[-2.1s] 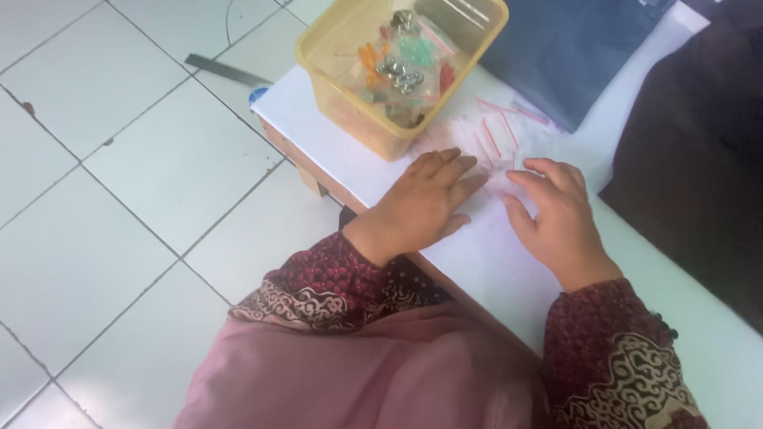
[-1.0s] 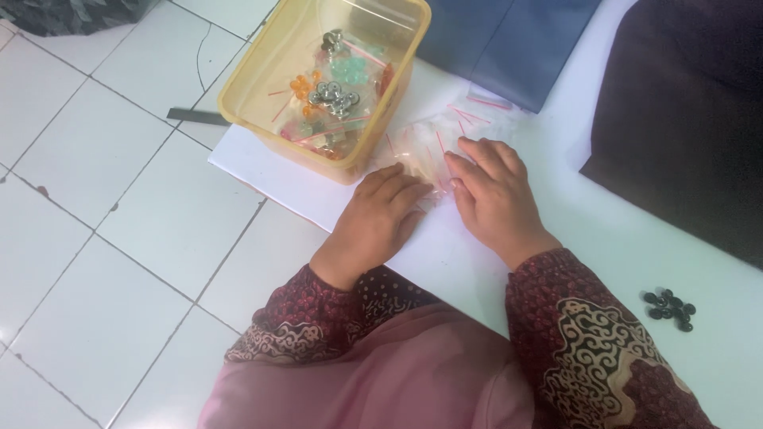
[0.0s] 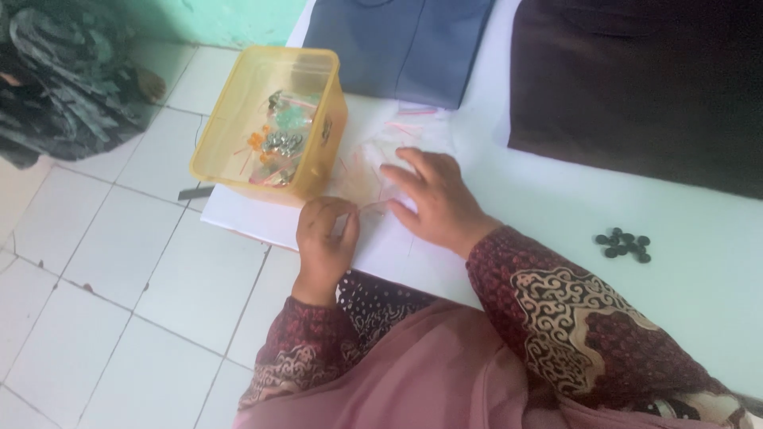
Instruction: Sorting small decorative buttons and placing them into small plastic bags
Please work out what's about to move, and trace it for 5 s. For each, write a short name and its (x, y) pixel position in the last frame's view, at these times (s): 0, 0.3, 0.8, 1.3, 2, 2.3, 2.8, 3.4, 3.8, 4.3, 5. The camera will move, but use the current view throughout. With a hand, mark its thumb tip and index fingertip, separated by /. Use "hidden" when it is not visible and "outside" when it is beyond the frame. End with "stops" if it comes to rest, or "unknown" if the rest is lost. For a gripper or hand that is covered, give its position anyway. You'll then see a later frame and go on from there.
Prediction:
small clear zip bag: (372, 200) (436, 206) outside outside outside outside outside outside outside outside (761, 81)
left hand: (353, 208)/(352, 209) (421, 206)/(429, 213) outside outside outside outside outside outside outside (734, 71)/outside (729, 63)/(761, 45)
right hand: (392, 198)/(381, 172) (447, 211)/(440, 217) outside outside outside outside outside (760, 97)/outside outside outside outside

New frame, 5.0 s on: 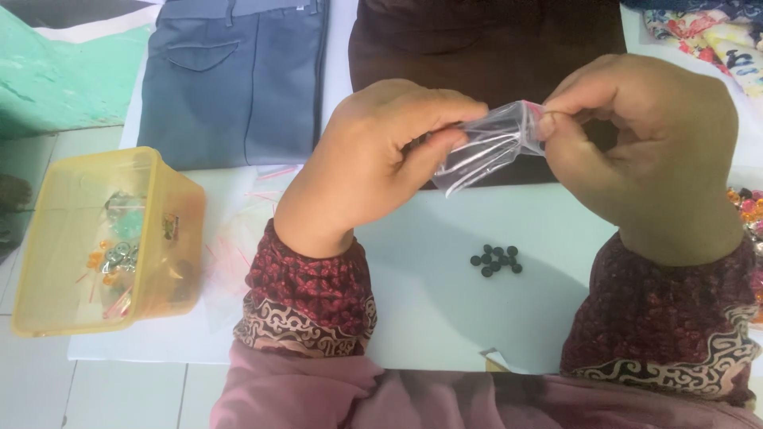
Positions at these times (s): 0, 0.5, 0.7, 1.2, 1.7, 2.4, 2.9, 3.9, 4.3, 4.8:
small clear zip bag: (492, 143) (515, 119) (513, 126) (530, 131) (527, 164) (506, 149) (437, 236) (441, 240) (441, 239) (450, 251)
pair of black buttons: hidden hidden hidden hidden hidden hidden (510, 256) (500, 251) (501, 249) (458, 251)
left hand: (461, 131)/(479, 110) (552, 115)/(544, 47) (539, 108)/(552, 51) (532, 117)/(558, 74) (532, 147)/(572, 94) (534, 176)/(530, 109) (456, 265)/(456, 212) (459, 268)/(462, 217) (459, 267)/(464, 216) (471, 281)/(475, 231)
right hand: (547, 113)/(548, 128) (535, 107)/(537, 115) (532, 110)/(537, 118) (547, 110)/(567, 133) (529, 164)/(565, 136) (514, 135)/(566, 134) (528, 249)/(513, 252) (508, 251)/(503, 264) (510, 243)/(526, 258) (493, 248)/(483, 262)

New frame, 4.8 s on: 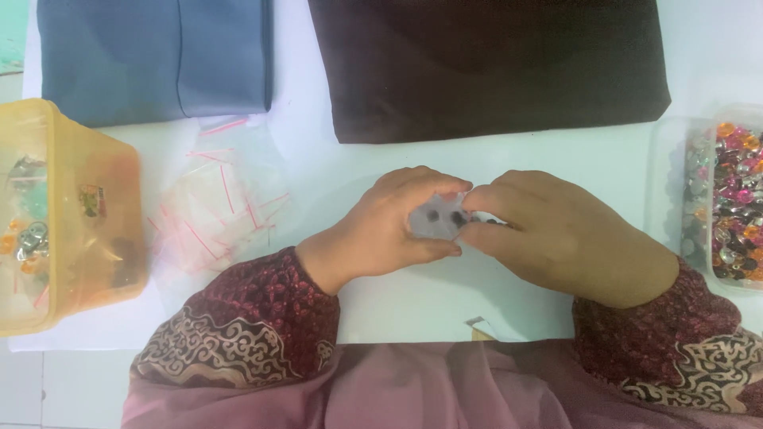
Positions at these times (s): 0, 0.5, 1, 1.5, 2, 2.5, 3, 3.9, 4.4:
small clear zip bag: (436, 218) (419, 246) (422, 214) (444, 228) (408, 189) (441, 149) (420, 119) (411, 81) (425, 116)
pair of black buttons: (446, 217) (416, 254) (399, 220) (426, 231) hidden hidden hidden hidden hidden
pair of black buttons: hidden (501, 226) (512, 220) (462, 232) hidden hidden hidden hidden hidden
pair of black buttons: hidden hidden hidden hidden (469, 218) (475, 203) hidden hidden hidden
black button: hidden hidden hidden hidden hidden hidden (495, 247) (495, 247) (505, 230)
left hand: (460, 251)/(467, 194) (433, 303)/(446, 210) (445, 257)/(444, 177) (463, 271)/(474, 204) (438, 229)/(417, 149) (468, 198)/(459, 96) (456, 203)/(478, 37) (458, 152)/(434, 22) (458, 205)/(467, 39)
right hand: (488, 215)/(476, 233) (514, 236)/(516, 220) (511, 225)/(518, 227) (475, 231)/(477, 220) (487, 221)/(474, 223) (480, 210)/(486, 211) (674, 215)/(723, 226) (546, 239)/(535, 215) (525, 260)/(500, 246)

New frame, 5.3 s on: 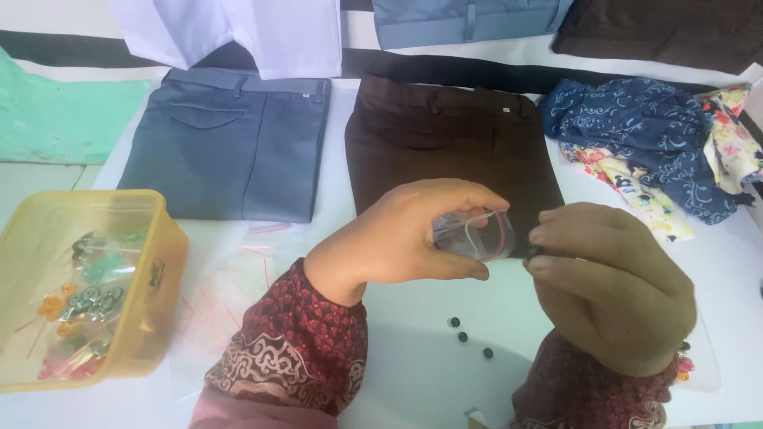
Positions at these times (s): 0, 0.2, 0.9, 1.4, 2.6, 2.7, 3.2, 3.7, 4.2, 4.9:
small clear zip bag: (473, 234) (471, 241) (451, 214) (453, 229) (460, 218) (450, 208) (439, 222) (477, 255) (473, 239) (484, 252)
black button: (533, 251) (500, 242) hidden hidden hidden hidden hidden hidden hidden hidden
black button: (535, 247) (502, 233) hidden hidden hidden hidden hidden hidden hidden hidden
black button: (488, 353) (488, 353) (488, 353) (488, 353) (488, 353) (488, 353) (529, 337) (609, 305) hidden hidden
left hand: (483, 278)/(505, 209) (486, 281)/(507, 229) (454, 262)/(451, 194) (464, 267)/(468, 193) (465, 257)/(481, 191) (455, 251)/(467, 180) (450, 270)/(462, 187) (480, 298)/(509, 224) (484, 281)/(502, 219) (494, 302)/(512, 231)
right hand: (533, 261)/(542, 267) (509, 256)/(508, 262) (467, 307)/(479, 310) (446, 331)/(456, 322) (510, 287)/(514, 281) (488, 316)/(487, 303) (489, 362)/(476, 345) (602, 313)/(640, 299) (517, 267)/(519, 224) (509, 263)/(503, 272)

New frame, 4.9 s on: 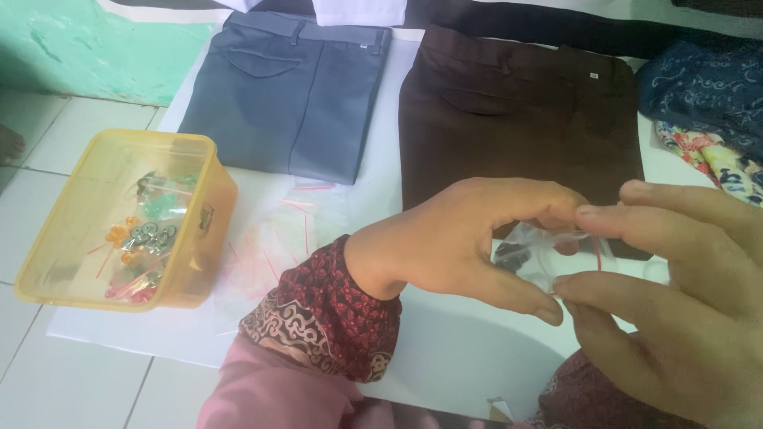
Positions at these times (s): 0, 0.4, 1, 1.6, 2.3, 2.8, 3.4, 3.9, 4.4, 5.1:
small clear zip bag: (551, 257) (563, 277) (554, 274) (545, 232) (556, 219) (542, 127) (554, 129) (574, 129) (597, 148) (599, 133)
left hand: (556, 320)/(594, 239) (550, 273)/(585, 219) (546, 237)/(548, 222) (536, 198)/(533, 192) (554, 253)/(561, 222) (548, 186)/(550, 166) (551, 192)/(554, 159) (560, 203)/(562, 153) (554, 189)/(559, 168) (545, 198)/(559, 162)
right hand: (580, 274)/(570, 284) (627, 285)/(603, 306) (627, 270)/(621, 277) (620, 222)/(617, 226) (639, 205)/(636, 211) (551, 205)/(591, 183) (586, 190)/(605, 170) (585, 187)/(597, 173) (592, 185)/(588, 175) (586, 198)/(582, 181)

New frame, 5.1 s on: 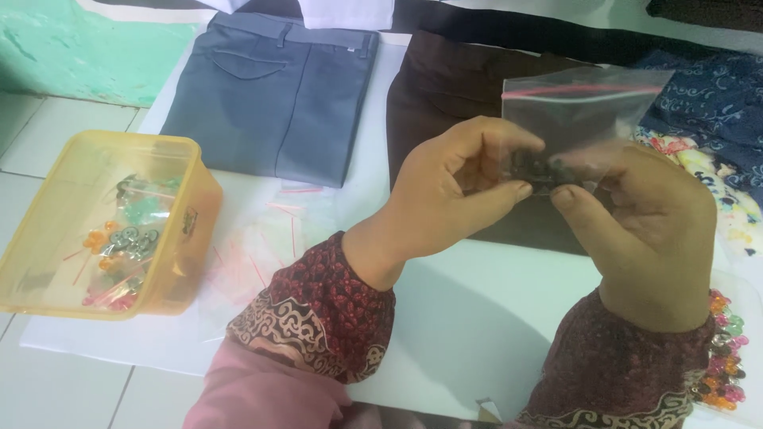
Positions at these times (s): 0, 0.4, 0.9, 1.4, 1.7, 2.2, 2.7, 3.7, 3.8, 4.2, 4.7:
small clear zip bag: (572, 125) (568, 129) (560, 143) (550, 156) (539, 178) (538, 190) (536, 182) (542, 178) (539, 175) (537, 180) (533, 180)
left hand: (524, 188)/(535, 154) (515, 194)/(526, 167) (512, 164)/(521, 166) (509, 170)/(522, 155) (508, 171)/(498, 168) (516, 180)/(505, 179) (511, 176)/(505, 173) (517, 178)/(522, 153) (516, 169)/(523, 156) (514, 162)/(524, 159) (513, 159)/(513, 164)
right hand: (563, 188)/(558, 172) (552, 188)/(554, 171) (531, 180)/(532, 172) (554, 172)/(564, 174) (553, 174)/(558, 161) (538, 190)/(545, 169) (557, 177)/(554, 179) (582, 165)/(597, 169) (581, 163)/(595, 165) (584, 162)/(601, 162) (574, 159)/(591, 166)

